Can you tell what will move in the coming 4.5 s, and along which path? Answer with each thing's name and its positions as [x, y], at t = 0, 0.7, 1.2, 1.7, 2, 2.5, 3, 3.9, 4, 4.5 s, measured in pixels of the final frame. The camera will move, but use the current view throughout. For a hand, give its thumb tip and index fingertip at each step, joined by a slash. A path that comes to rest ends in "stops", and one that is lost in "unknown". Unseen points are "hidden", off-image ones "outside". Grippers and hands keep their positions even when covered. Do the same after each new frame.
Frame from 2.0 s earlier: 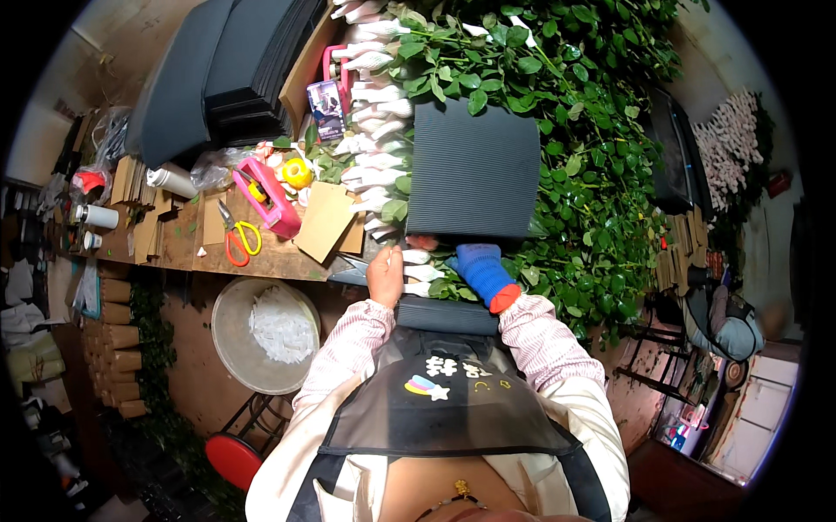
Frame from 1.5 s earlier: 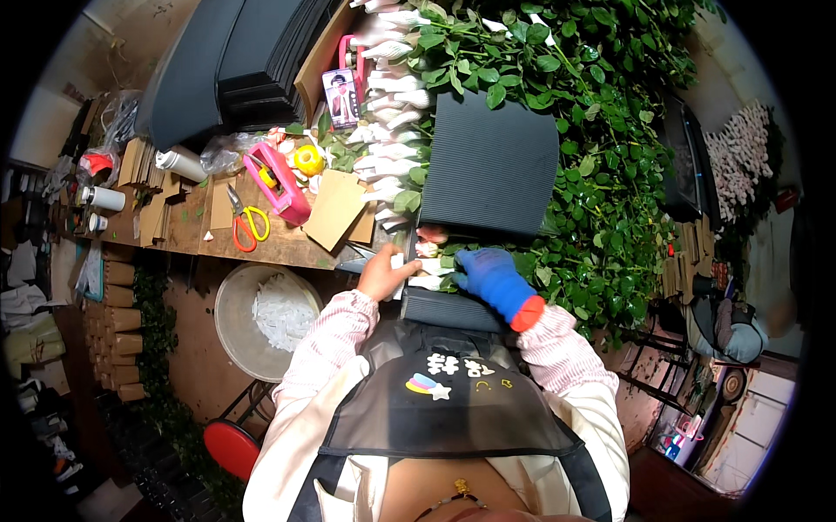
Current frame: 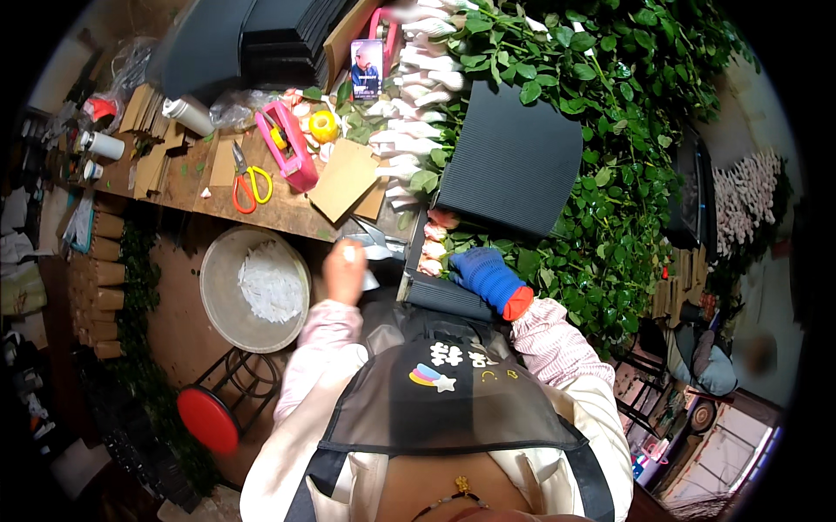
left hand: [359, 248]/[356, 255] [434, 273]/[420, 227] [434, 271]/[423, 223] [437, 261]/[427, 224] [437, 258]/[431, 228] [439, 250]/[432, 232] [440, 246]/[428, 218] [442, 239]/[432, 224] [443, 238]/[432, 223] [435, 234]/[426, 219]
right hand: [450, 275]/[457, 266] [449, 273]/[450, 269] [446, 263]/[452, 256] [454, 248]/[455, 242] [452, 247]/[453, 243] [452, 243]/[461, 236] [453, 243]/[458, 238] [444, 228]/[458, 233] [445, 229]/[457, 232] [443, 237]/[440, 228]

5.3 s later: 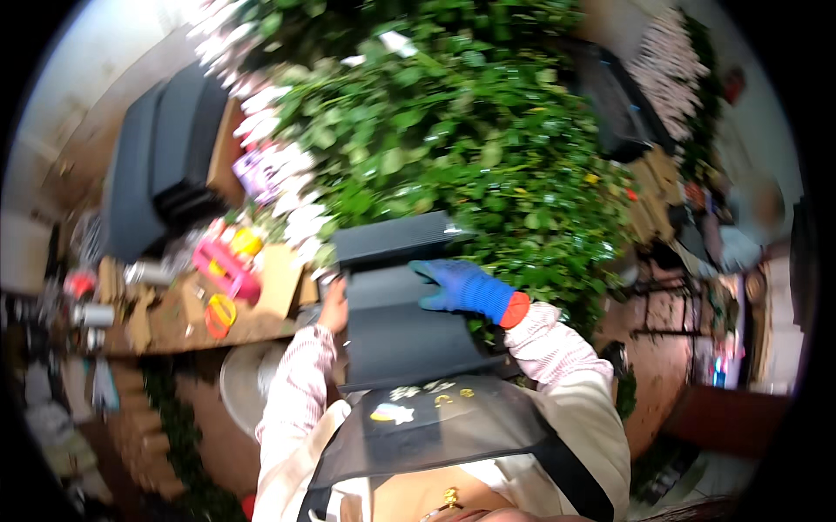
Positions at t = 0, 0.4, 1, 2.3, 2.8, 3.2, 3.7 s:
black corrugated wrapping sheet: [405, 300] [407, 294] [407, 274] [406, 287] stops
brown cardboard piece: [280, 279] [280, 279] [280, 279] [383, 294] [386, 301] [386, 303] [382, 291]
left hand: [354, 292]/[353, 284] [401, 308]/[402, 272] [404, 306]/[414, 275] [360, 311]/[358, 280] [393, 323]/[389, 275] [386, 318]/[386, 277] [378, 313]/[380, 286]
right hand: [426, 297]/[412, 264] [429, 309]/[416, 281] [316, 323]/[300, 312] [401, 288]/[406, 286] [399, 300]/[406, 292] [412, 255]/[408, 235] [516, 124]/[522, 116]

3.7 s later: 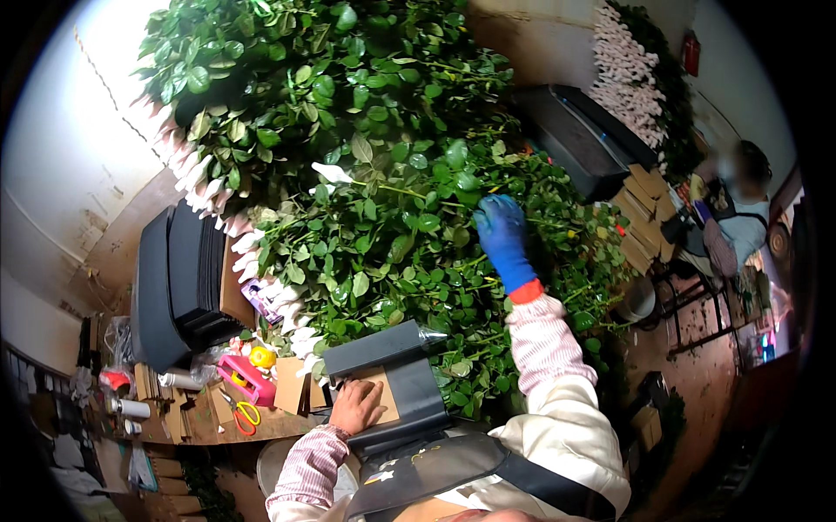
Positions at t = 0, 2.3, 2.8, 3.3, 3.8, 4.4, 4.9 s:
long-stemmed pink rose: [438, 200] [268, 163] [399, 291] [463, 385] [444, 400] stops
long-stemmed pink rose: hidden hidden hidden hidden hidden [405, 311] [422, 359]
left hand: [383, 408]/[381, 386] [385, 405]/[383, 389] [387, 411]/[382, 392] [389, 423]/[380, 386] [381, 422]/[385, 407] [387, 421]/[388, 410] [390, 423]/[384, 392]
right hand: [475, 216]/[479, 205] [319, 142]/[299, 133] [456, 279]/[452, 263] [531, 371]/[528, 361] [443, 294]/[441, 282] [435, 292]/[431, 273] [480, 344]/[464, 335]

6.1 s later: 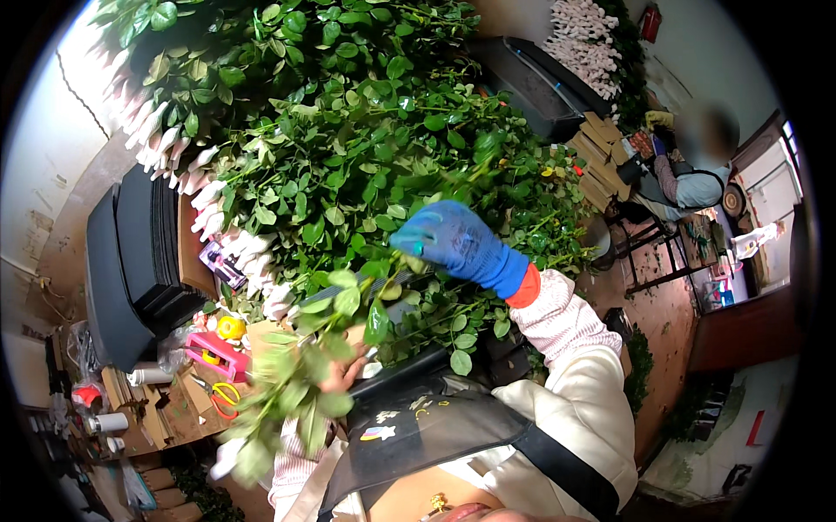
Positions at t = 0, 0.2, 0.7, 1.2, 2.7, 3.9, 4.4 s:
long-stemmed pink rose: [372, 287] [411, 227] [456, 295] [445, 298] hidden hidden hidden
long-stemmed pink rose: hidden hidden hidden hidden [467, 284] [449, 299] hidden
long-stemmed pink rose: hidden hidden hidden hidden hidden [458, 226] [430, 299]
white mesh bud sleeve: hidden hidden hidden hidden hidden [359, 257] [367, 333]
left hand: [366, 363]/[368, 345] [365, 359]/[367, 345] [366, 362]/[349, 328] [361, 345]/[354, 336] [361, 349]/[338, 325] [365, 346]/[352, 324] [365, 345]/[350, 321]
right hand: [429, 230]/[408, 226] [479, 206]/[459, 197] [520, 276]/[508, 268] [437, 230]/[432, 219] [505, 261]/[500, 254] [555, 203]/[547, 189] [509, 262]/[497, 238]

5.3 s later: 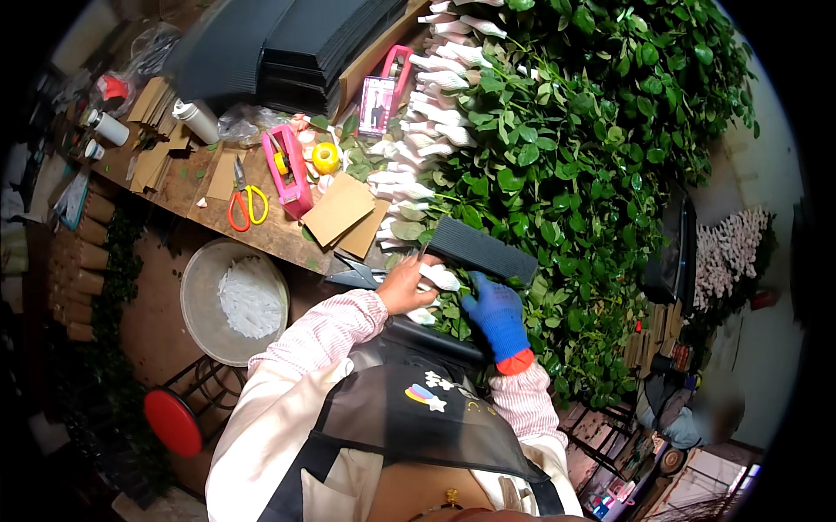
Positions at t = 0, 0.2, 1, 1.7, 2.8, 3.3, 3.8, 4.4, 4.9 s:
white mesh bud sleeve: [440, 277] [442, 264] [379, 259] [377, 289] [371, 307] [365, 327] [296, 326] hidden hidden
white mesh bud sleeve: [421, 316] [421, 316] [421, 316] [421, 316] [421, 316] [415, 311] [329, 295] hidden hidden
left hand: [436, 290]/[437, 267] [436, 292]/[434, 269] [392, 257]/[382, 258] [401, 261]/[389, 265] [388, 275]/[385, 281] [408, 312]/[397, 304] [316, 291]/[312, 293] [407, 304]/[398, 267] [413, 323]/[416, 268]
right hand: [462, 292]/[471, 272] [460, 285]/[470, 271] [456, 286]/[464, 273] [452, 294]/[465, 276] [443, 308]/[460, 273] [429, 323]/[441, 311] [432, 320]/[444, 312] [438, 318]/[436, 315] [434, 310]/[441, 302]

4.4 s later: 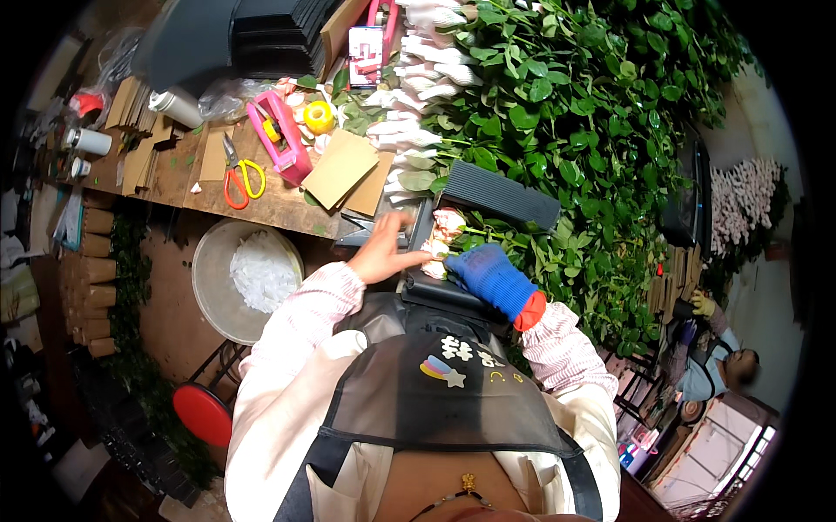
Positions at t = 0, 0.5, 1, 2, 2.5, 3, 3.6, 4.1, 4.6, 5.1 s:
left hand: [424, 259]/[410, 222] [432, 279]/[430, 220] [442, 264]/[433, 222] [441, 248]/[434, 234] [443, 234]/[437, 214] [441, 236]/[438, 217] [440, 234]/[437, 215] [440, 232]/[436, 215] [433, 231]/[435, 214] [462, 266]/[477, 228]
right hand: [457, 271]/[455, 268] [453, 263]/[459, 254] [458, 261]/[463, 252] [457, 244]/[466, 230] [453, 241]/[461, 229] [462, 236]/[459, 216] [454, 234]/[455, 213] [488, 330]/[492, 332] [504, 300]/[501, 277] [468, 264]/[481, 250]

